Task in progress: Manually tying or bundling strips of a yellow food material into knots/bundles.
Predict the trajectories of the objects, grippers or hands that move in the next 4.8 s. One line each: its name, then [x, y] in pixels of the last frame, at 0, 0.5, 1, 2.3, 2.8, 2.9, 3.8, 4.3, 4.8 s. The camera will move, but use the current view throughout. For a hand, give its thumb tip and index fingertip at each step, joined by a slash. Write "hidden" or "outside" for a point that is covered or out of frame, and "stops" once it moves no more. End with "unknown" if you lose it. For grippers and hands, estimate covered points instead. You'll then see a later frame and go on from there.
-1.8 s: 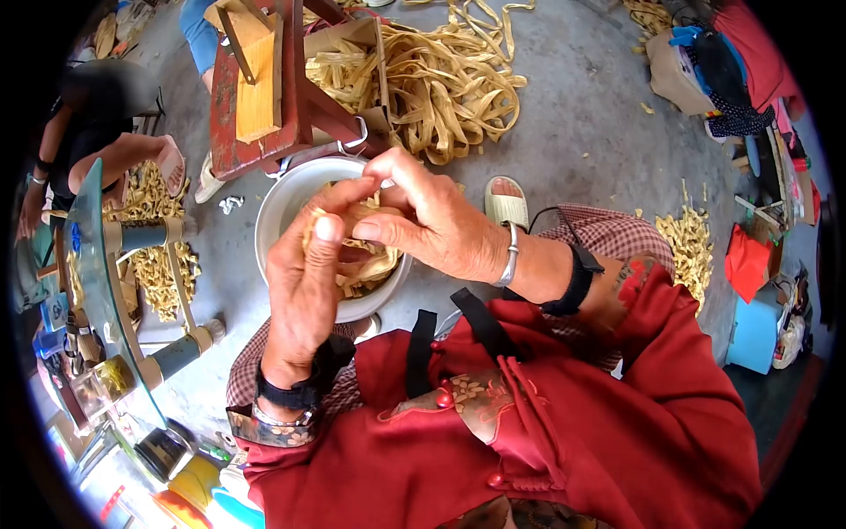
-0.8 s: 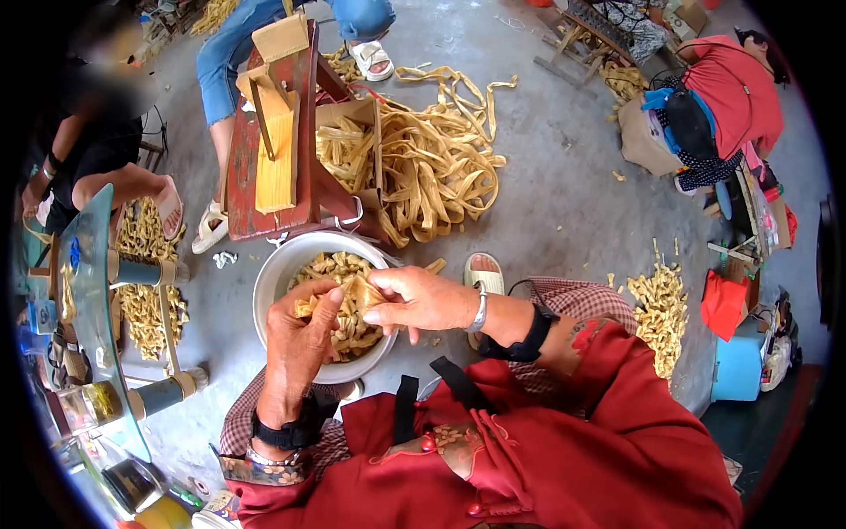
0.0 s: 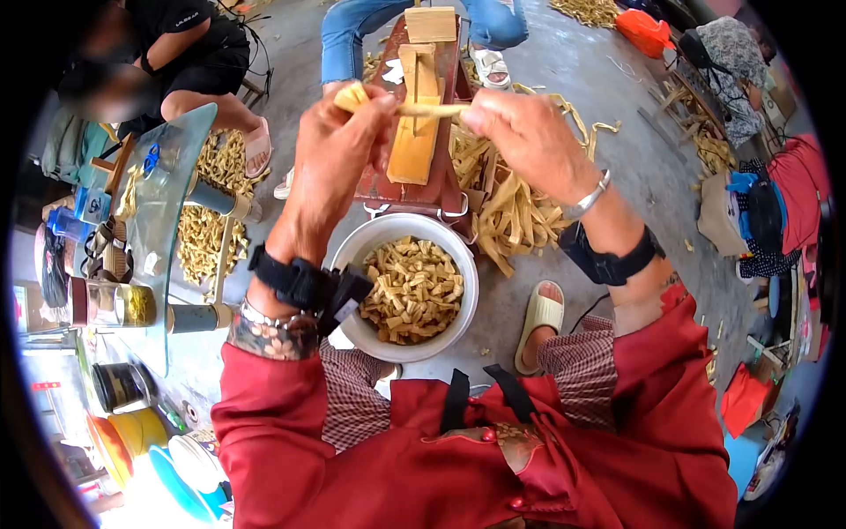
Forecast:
long yellow tofu skin strip: [434, 111] [444, 190] [454, 300] [460, 320] [475, 333] [483, 308] [432, 275] [420, 102] [435, 337]
left hand: [390, 97]/[395, 105] [375, 178]/[357, 187] [449, 291]/[462, 292] [476, 322]/[486, 271] [478, 298]/[505, 313] [454, 290]/[488, 307] [381, 247]/[383, 252] [386, 94]/[387, 107] [433, 277]/[424, 308]
right hand: [468, 115]/[489, 126] [458, 201]/[466, 207] [415, 419]/[430, 403] [478, 295]/[465, 295] [530, 278]/[481, 268] [537, 267]/[492, 270] [471, 289]/[470, 299] [449, 107]/[464, 112] [427, 378]/[437, 358]

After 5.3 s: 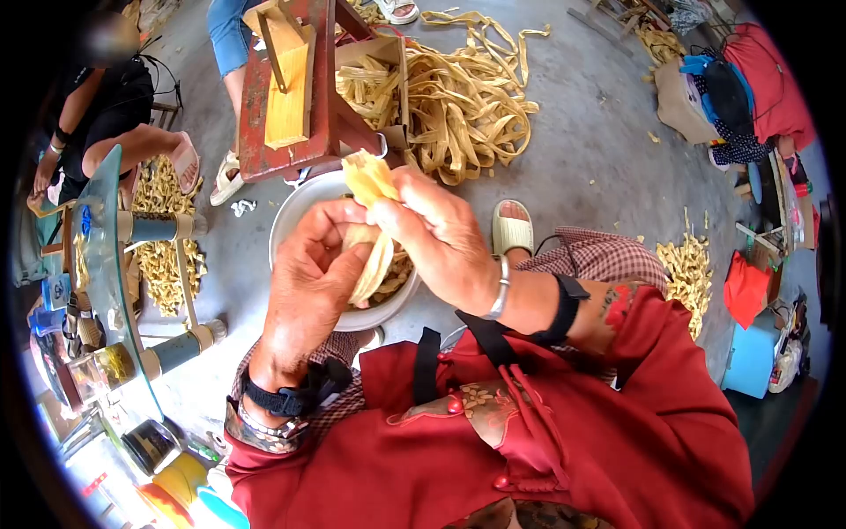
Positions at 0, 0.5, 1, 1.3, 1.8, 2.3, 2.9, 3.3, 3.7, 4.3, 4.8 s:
long yellow tofu skin strip: [375, 245] [358, 253] [373, 252] [362, 230] [343, 249] [379, 236] [357, 226] [335, 234] [276, 153] [336, 102] [379, 298]
left hand: [372, 246]/[370, 214] [339, 240]/[347, 221] [350, 248]/[356, 233] [333, 234]/[331, 217] [328, 262]/[319, 199] [333, 242]/[355, 230] [295, 199]/[346, 188] [319, 220]/[324, 221] [213, 157]/[224, 161] [239, 135]/[243, 150] [374, 220]/[404, 236]
right hand: [380, 209]/[381, 211] [355, 226]/[366, 261] [365, 227]/[381, 256] [361, 248]/[361, 227] [380, 266]/[377, 246] [383, 276]/[411, 194] [398, 224]/[411, 218] [356, 245]/[363, 253] [336, 142]/[365, 149] [356, 107]/[378, 112] [371, 398]/[367, 381]

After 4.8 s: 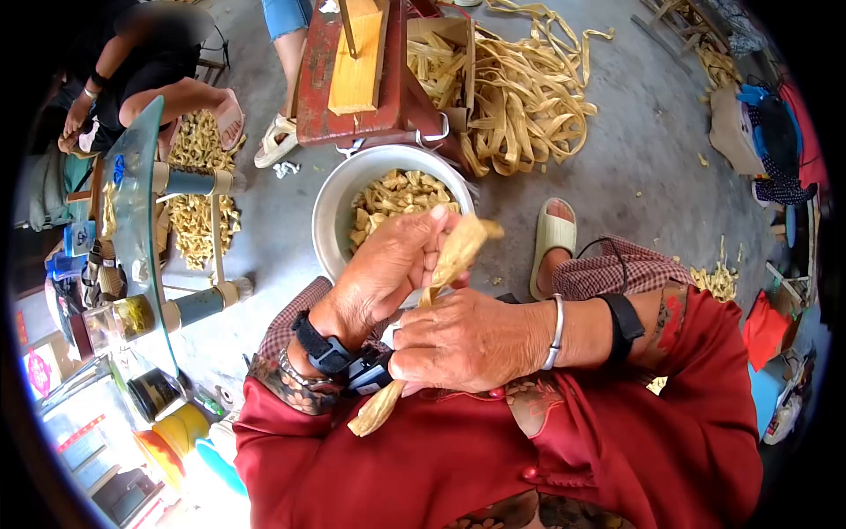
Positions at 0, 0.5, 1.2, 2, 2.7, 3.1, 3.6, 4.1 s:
long yellow tofu skin strip: [436, 284] [447, 242] [440, 230] [436, 245] [449, 285] [408, 239] [404, 242] [424, 257]
left hand: [442, 204]/[467, 224] [427, 220]/[438, 209] [403, 218]/[426, 194] [456, 256]/[457, 194] [444, 228]/[494, 246] [359, 200]/[426, 231] [439, 241]/[431, 233] [383, 249]/[383, 247]
right hand: [411, 385]/[411, 368] [476, 206]/[464, 200] [444, 193]/[427, 207] [457, 220]/[444, 209] [515, 203]/[458, 188] [463, 224]/[450, 226] [439, 246]/[444, 250] [471, 266]/[475, 249]

